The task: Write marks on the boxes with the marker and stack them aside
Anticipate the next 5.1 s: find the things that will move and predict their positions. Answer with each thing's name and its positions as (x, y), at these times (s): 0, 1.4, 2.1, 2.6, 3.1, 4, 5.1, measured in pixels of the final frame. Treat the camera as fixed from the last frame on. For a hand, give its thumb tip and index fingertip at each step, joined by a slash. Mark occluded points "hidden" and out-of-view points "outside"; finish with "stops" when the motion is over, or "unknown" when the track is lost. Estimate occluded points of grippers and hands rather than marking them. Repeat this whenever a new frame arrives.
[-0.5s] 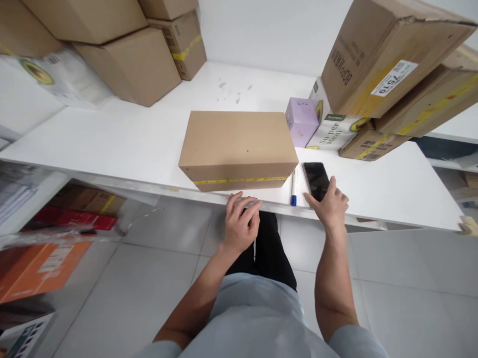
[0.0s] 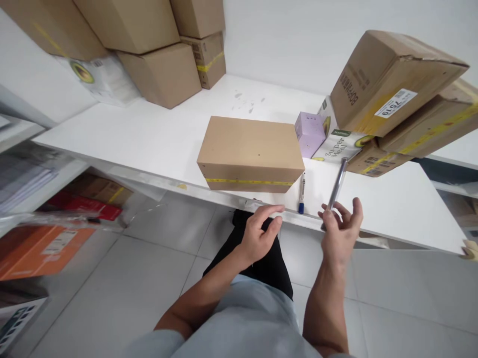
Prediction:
black smartphone: (337, 185) (261, 202) (260, 196) (262, 195) (325, 197) (342, 204) (342, 204)
left hand: (279, 218)/(285, 208) (243, 200)/(257, 195) (244, 191)/(258, 185) (246, 193)/(257, 186) (263, 207)/(276, 199) (208, 186)/(193, 175) (217, 188)/(209, 176)
right hand: (325, 209)/(356, 198) (270, 211)/(281, 197) (267, 203)/(282, 191) (267, 207)/(281, 189) (306, 210)/(339, 197) (304, 194)/(296, 186) (294, 186)/(296, 178)

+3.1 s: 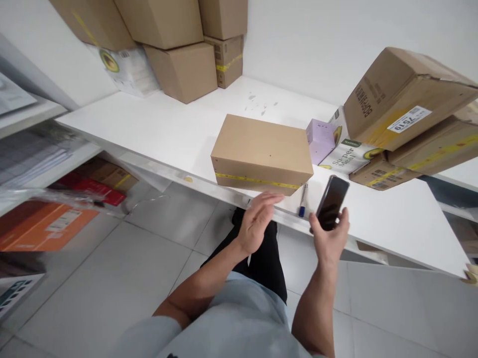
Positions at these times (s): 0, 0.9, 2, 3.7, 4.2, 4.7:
plain cardboard box with yellow tape: (262, 154) (262, 154) (260, 155) (251, 153) (236, 150) (360, 217)
white marker with blue cap: (304, 199) (303, 203) (307, 203) (421, 227) stops
black smartphone: (331, 204) (394, 230) stops
left hand: (272, 205)/(285, 199) (218, 180)/(205, 168) (225, 183)/(218, 172) (207, 158)/(204, 156) (186, 150)/(193, 153) (283, 185)/(287, 169)
right hand: (310, 214)/(344, 205) (309, 200)/(301, 191) (300, 190)/(303, 182) (286, 192)/(305, 151) (275, 210)/(298, 152) (383, 287)/(371, 239)

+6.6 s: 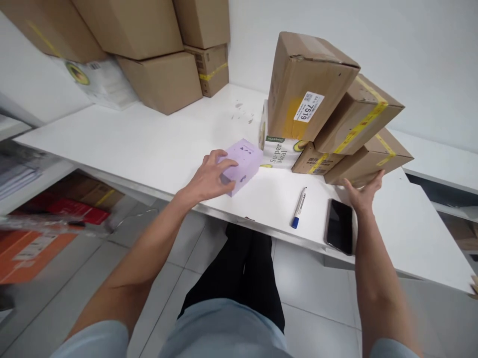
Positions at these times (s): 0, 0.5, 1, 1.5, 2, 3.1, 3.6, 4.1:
white marker with blue cap: (299, 207) (299, 207) (299, 207) (295, 210) (276, 207) (288, 211) (316, 210) (294, 219)
small purple box: (240, 165) (246, 194) (250, 193) (248, 197) (252, 197) (260, 205) (266, 203) (264, 201)
left hand: (233, 184)/(237, 167) (223, 189)/(230, 179) (219, 197)/(226, 181) (228, 195)/(229, 188) (228, 199)/(234, 187) (239, 225)/(231, 198) (252, 224)/(235, 191) (251, 222)/(239, 186)
right hand: (340, 180)/(379, 170) (301, 186)/(293, 185) unknown

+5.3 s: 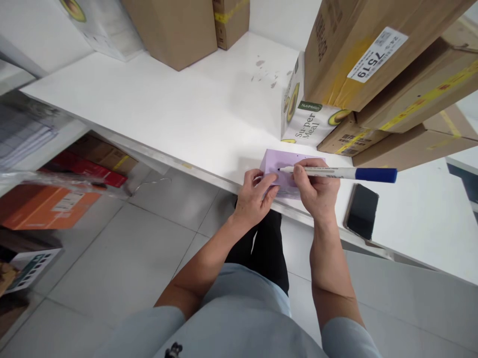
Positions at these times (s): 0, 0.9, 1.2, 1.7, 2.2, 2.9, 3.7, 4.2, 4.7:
white marker with blue cap: (338, 172) (377, 192) (344, 189) (320, 197) stops
black smartphone: (362, 211) (362, 211) (362, 211) (362, 211) (369, 215) (346, 240) (297, 244) stops
small purple box: (288, 173) (294, 176) (296, 177) (295, 175) (297, 175) (302, 171) stops
left hand: (277, 188)/(278, 177) (277, 188)/(277, 176) (276, 188)/(276, 176) (274, 182)/(272, 170) (271, 182)/(271, 167) (306, 251)/(310, 222) (259, 218)/(274, 208) stops
right hand: (296, 166)/(293, 170) (345, 163)/(344, 156) (344, 178)/(343, 166) (330, 188)/(330, 170) (343, 220)/(383, 214) (310, 256)/(350, 228) (296, 229)/(308, 217) stops

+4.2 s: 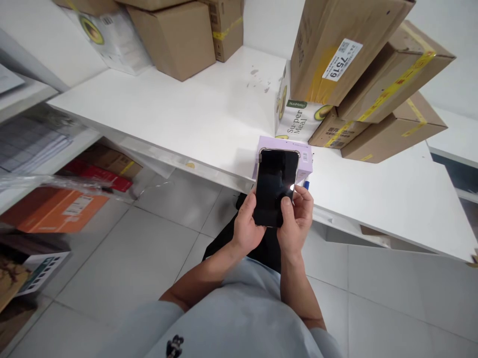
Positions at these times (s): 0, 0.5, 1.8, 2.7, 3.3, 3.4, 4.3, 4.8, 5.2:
black smartphone: (276, 188) (275, 187) (275, 187) (340, 188) (333, 183) stops
small purple box: (287, 150) (287, 150) (287, 150) (287, 150) (282, 158) (284, 159) outside (457, 74) (458, 60)
left hand: (254, 191)/(268, 184) (255, 191)/(268, 185) (257, 188)/(267, 184) (263, 180)/(261, 162) (261, 173)/(262, 159) (258, 169)/(259, 159) (255, 164)/(254, 160) (261, 175)/(264, 168) (264, 179)/(269, 173)
right hand: (285, 198)/(293, 188) (285, 197)/(293, 188) (282, 199)/(294, 186) (321, 197)/(354, 189) (297, 180)/(325, 146) (289, 177)/(310, 139) (458, 155)/outside (430, 84)/outside (358, 34)/outside

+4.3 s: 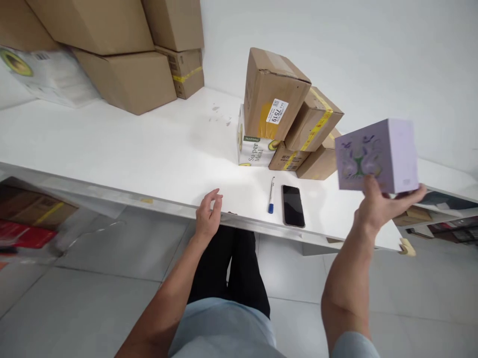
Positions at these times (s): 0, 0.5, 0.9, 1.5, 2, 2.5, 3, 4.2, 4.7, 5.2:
small purple box: (376, 156) (351, 122) (344, 119) stops
printed cardboard box with white labels: (272, 95) (272, 95) (272, 95) (252, 93) (224, 186) (226, 181) (231, 181) (232, 182) (232, 182) (236, 179)
left hand: (220, 197)/(220, 191) (229, 205)/(231, 197) (232, 208)/(236, 202) (231, 210)/(237, 208) (181, 214)/(174, 207) (162, 175)/(159, 164) (191, 169)/(186, 161) (194, 190)/(186, 179) (195, 190)/(188, 178) unknown
right hand: (364, 176)/(421, 172) (339, 127)/(377, 126) (283, 99)/(319, 69) (251, 99)/(286, 73) (232, 230)/(250, 194) (264, 204)/(268, 189) (262, 197)/(270, 175) (264, 195)/(267, 180) (263, 192)/(259, 182) (277, 197)/(275, 188)

